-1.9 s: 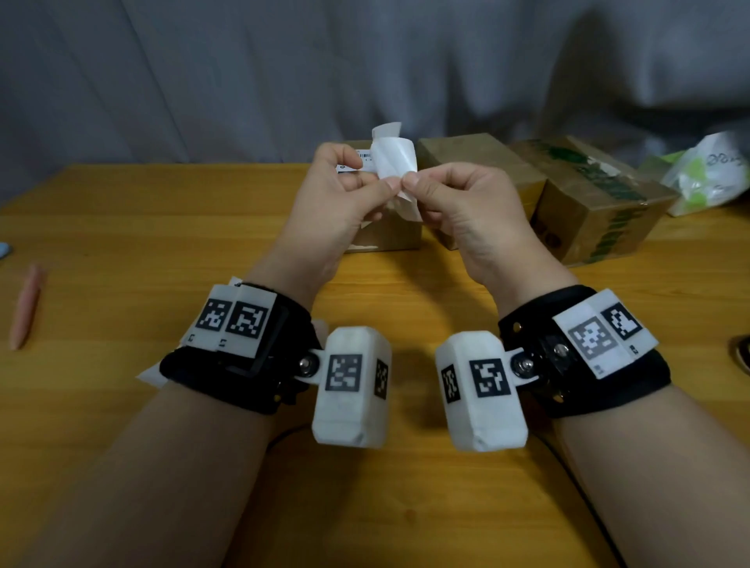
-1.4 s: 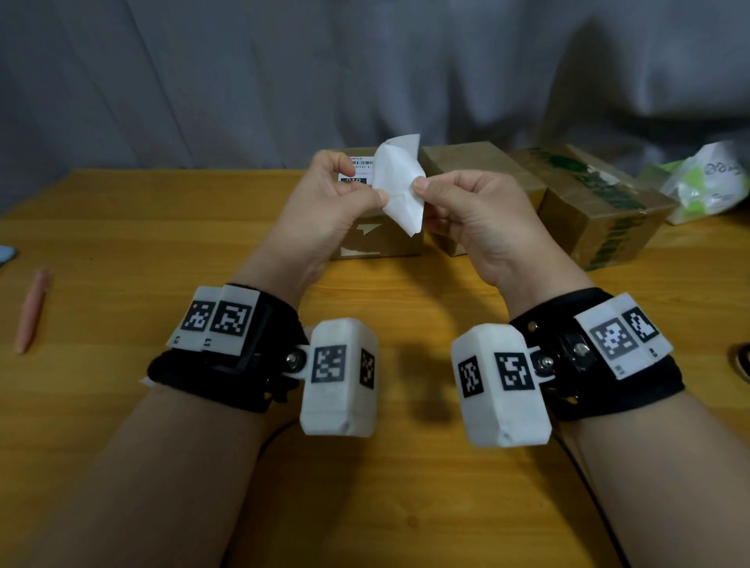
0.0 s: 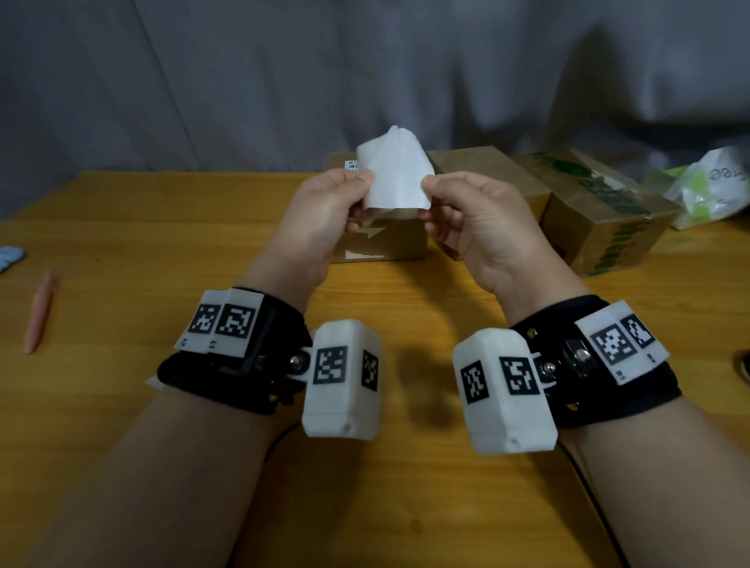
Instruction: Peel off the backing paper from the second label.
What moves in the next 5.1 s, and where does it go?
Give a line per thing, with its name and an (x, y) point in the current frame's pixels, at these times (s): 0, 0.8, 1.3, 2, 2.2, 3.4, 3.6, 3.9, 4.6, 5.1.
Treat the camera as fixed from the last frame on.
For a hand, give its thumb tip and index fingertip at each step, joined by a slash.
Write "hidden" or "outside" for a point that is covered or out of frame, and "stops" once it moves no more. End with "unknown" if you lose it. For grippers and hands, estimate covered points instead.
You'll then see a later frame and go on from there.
white printed shipping label: (408, 176) (406, 191) (419, 181) (418, 193) (414, 196) (449, 189) (442, 190) (422, 193) (413, 173) (465, 151)
white backing paper: (377, 176) (359, 194) (353, 188) (363, 194) (362, 200) (375, 204) (369, 206) (349, 209) (336, 187) (294, 184)
left hand: (369, 171)/(376, 195) (330, 168)/(347, 185) (313, 173)/(328, 180) (376, 172)/(376, 175) (377, 179)/(372, 178) (363, 186)/(369, 185) (360, 183)/(365, 175) (341, 172)/(349, 188) (312, 166)/(326, 177) (263, 162)/(266, 183)
right hand: (421, 182)/(420, 187) (426, 192)/(433, 196) (450, 179)/(453, 179) (447, 198)/(424, 151) (452, 156)/(429, 144) (484, 160)/(517, 137) (479, 158)/(512, 125) (459, 163)/(496, 130) (461, 150)/(501, 136) (530, 121)/(572, 106)

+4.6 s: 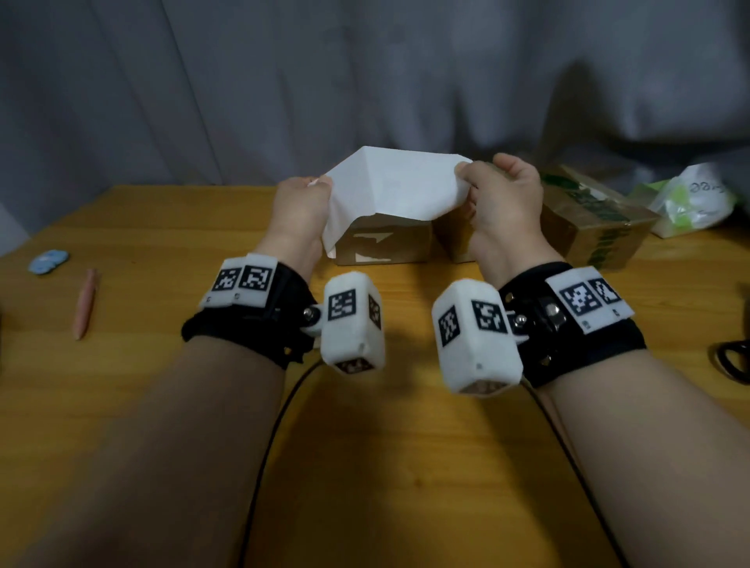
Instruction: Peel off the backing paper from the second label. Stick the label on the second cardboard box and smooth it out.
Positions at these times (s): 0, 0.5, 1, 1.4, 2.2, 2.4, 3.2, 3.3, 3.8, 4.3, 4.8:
white printed shipping label: (416, 184) (460, 164) (483, 184) (449, 222) (468, 204) (482, 216) (549, 150) (556, 140) (541, 162) (518, 221) (495, 224)
white backing paper: (348, 197) (312, 193) (309, 282) (355, 303) stops
small taped cardboard box: (457, 228) (457, 228) (457, 228) (457, 228) (457, 228) (457, 228) (490, 210) (491, 211) (487, 229) (489, 280) (491, 281)
left hand: (328, 177)/(340, 187) (288, 173)/(291, 191) (342, 245)/(334, 233) (359, 275)/(362, 271) (445, 200)/(449, 210) (456, 200)/(460, 214) (485, 169)/(455, 146) (486, 175)/(462, 147) (491, 206)/(473, 179) (490, 244)/(475, 209) (464, 201)/(463, 211)
right hand: (458, 163)/(493, 152) (514, 139)/(550, 127) (515, 139)/(531, 115) (480, 174)/(482, 161) (484, 167)/(497, 189) (489, 210)/(484, 246) (559, 162)/(540, 152) (565, 156)/(548, 143) (538, 168)/(536, 165) (518, 241)/(502, 205) (500, 234)/(492, 204)

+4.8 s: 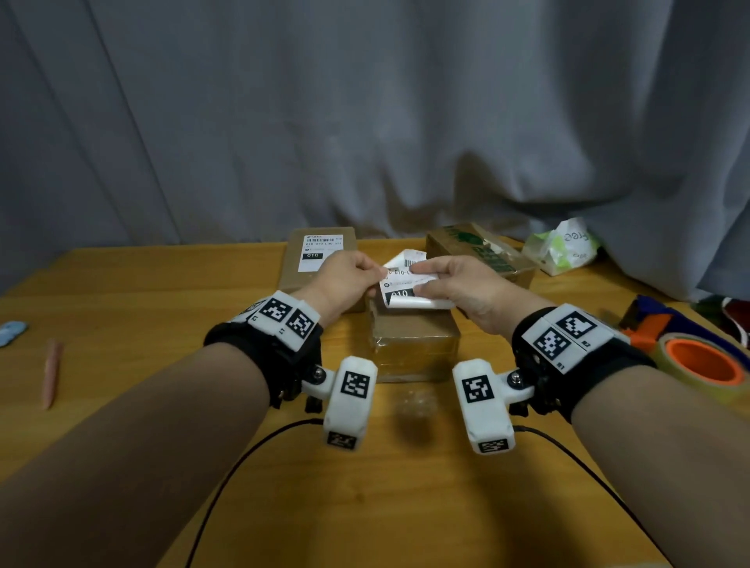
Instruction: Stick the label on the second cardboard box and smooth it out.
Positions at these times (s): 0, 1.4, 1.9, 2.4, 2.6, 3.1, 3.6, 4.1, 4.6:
white printed shipping label: (410, 285) (411, 293) (411, 294) (409, 294) (409, 294) (409, 294) (404, 296) (410, 310) (408, 308)
left hand: (386, 268)/(386, 276) (390, 289)/(378, 275) (385, 290)/(378, 278) (388, 283)/(390, 281) (388, 262)/(391, 283) (373, 259)/(396, 286) (380, 274)/(394, 291) (399, 303)/(393, 288) (412, 336)/(408, 306)
right hand: (413, 294)/(408, 268) (420, 294)/(415, 290) (419, 294)/(414, 287) (425, 280)/(412, 295) (413, 278)/(403, 299) (425, 277)/(419, 299) (408, 284)/(398, 311) (409, 281)/(394, 298) (404, 329)/(404, 305)

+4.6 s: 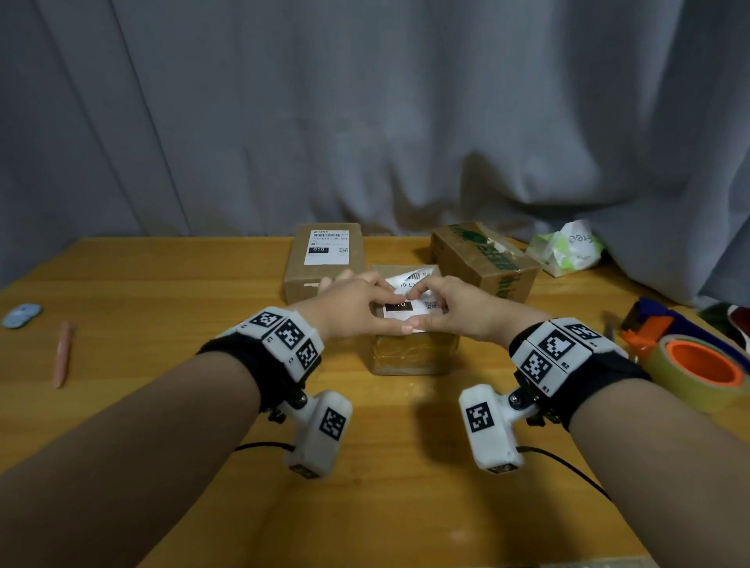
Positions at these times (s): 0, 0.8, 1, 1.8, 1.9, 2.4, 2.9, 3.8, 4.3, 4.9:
left hand: (414, 327)/(410, 299) (395, 310)/(394, 291) (399, 317)/(402, 294) (399, 321)/(392, 266) (398, 320)/(390, 265) (399, 313)/(381, 264) (398, 286)/(393, 265) (383, 278)/(382, 262) (386, 274)/(395, 248) (405, 317)/(391, 271)
right hand: (406, 321)/(407, 298) (431, 315)/(429, 293) (412, 310)/(408, 307) (398, 298)/(389, 282) (395, 293)/(388, 274) (417, 278)/(415, 263) (417, 282)/(418, 262) (388, 294)/(384, 271) (410, 295)/(398, 282) (413, 300)/(406, 280)

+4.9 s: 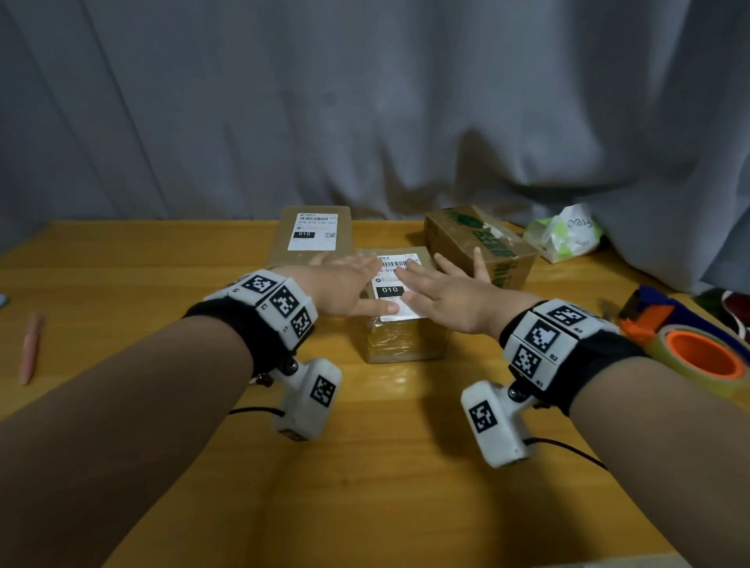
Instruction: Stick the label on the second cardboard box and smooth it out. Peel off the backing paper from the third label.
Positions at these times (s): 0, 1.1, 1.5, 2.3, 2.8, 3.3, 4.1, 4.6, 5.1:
white printed shipping label: (401, 286) (399, 286) (400, 285) (403, 254) (386, 219) (381, 212) (362, 227) stops
white backing paper: hidden hidden hidden hidden hidden hidden (266, 350) (287, 319) (300, 311)
small taped cardboard box: (404, 309) (404, 309) (404, 309) (403, 276) (388, 236) (383, 227) (347, 253) stops
white printed shipping label: (250, 366) (250, 366) (250, 366) (250, 366) (250, 366) (250, 366) (205, 376) (198, 310) (301, 268)
curled white backing paper roll: hidden hidden hidden hidden hidden hidden (254, 370) (275, 326) (291, 309)
left hand: (396, 308)/(382, 258) (398, 300)/(387, 261) (410, 322)/(386, 262) (398, 285)/(392, 266) (353, 240)/(352, 221) (341, 233)/(340, 218) (234, 328)/(218, 295) (188, 249)/(194, 277) (276, 221)/(276, 224)
right hand: (404, 290)/(397, 268) (396, 280)/(392, 257) (405, 301)/(395, 273) (411, 290)/(409, 256) (399, 249)/(400, 239) (394, 248)/(385, 202) (282, 350)/(289, 317) (285, 331)/(291, 323) (330, 211)/(318, 217)

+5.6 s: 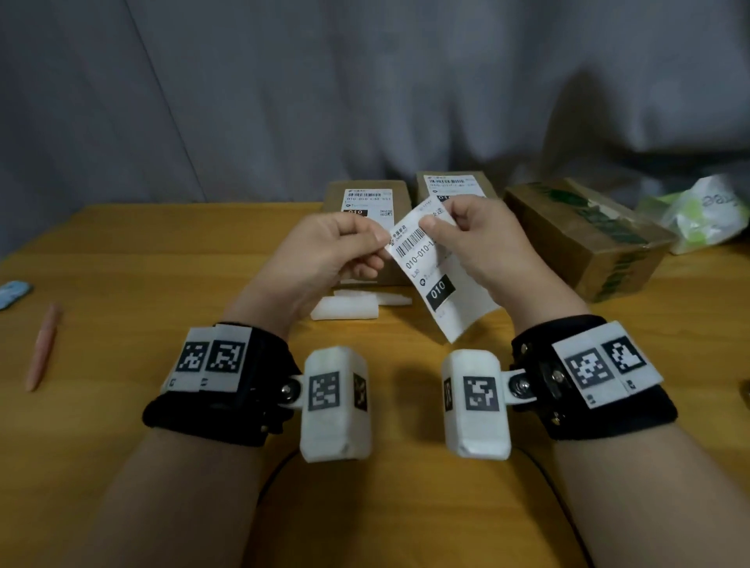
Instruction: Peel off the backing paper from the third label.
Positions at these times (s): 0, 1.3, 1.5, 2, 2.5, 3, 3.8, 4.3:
white printed shipping label: (441, 267) (441, 284) (450, 270) (409, 253) (408, 265) (413, 267) (411, 280) (422, 288)
left hand: (387, 236)/(390, 242) (400, 266)/(402, 270) (400, 278)/(404, 284) (392, 221)/(399, 225) (387, 219)/(401, 224) (390, 225)/(401, 227) (396, 231)/(400, 233) (391, 240)/(394, 241)
right hand: (422, 216)/(420, 225) (411, 231)/(412, 240) (431, 203)/(431, 216) (398, 219)/(391, 208) (403, 219)/(391, 206) (403, 222)/(391, 209) (398, 227)/(392, 221) (400, 229)/(396, 233)

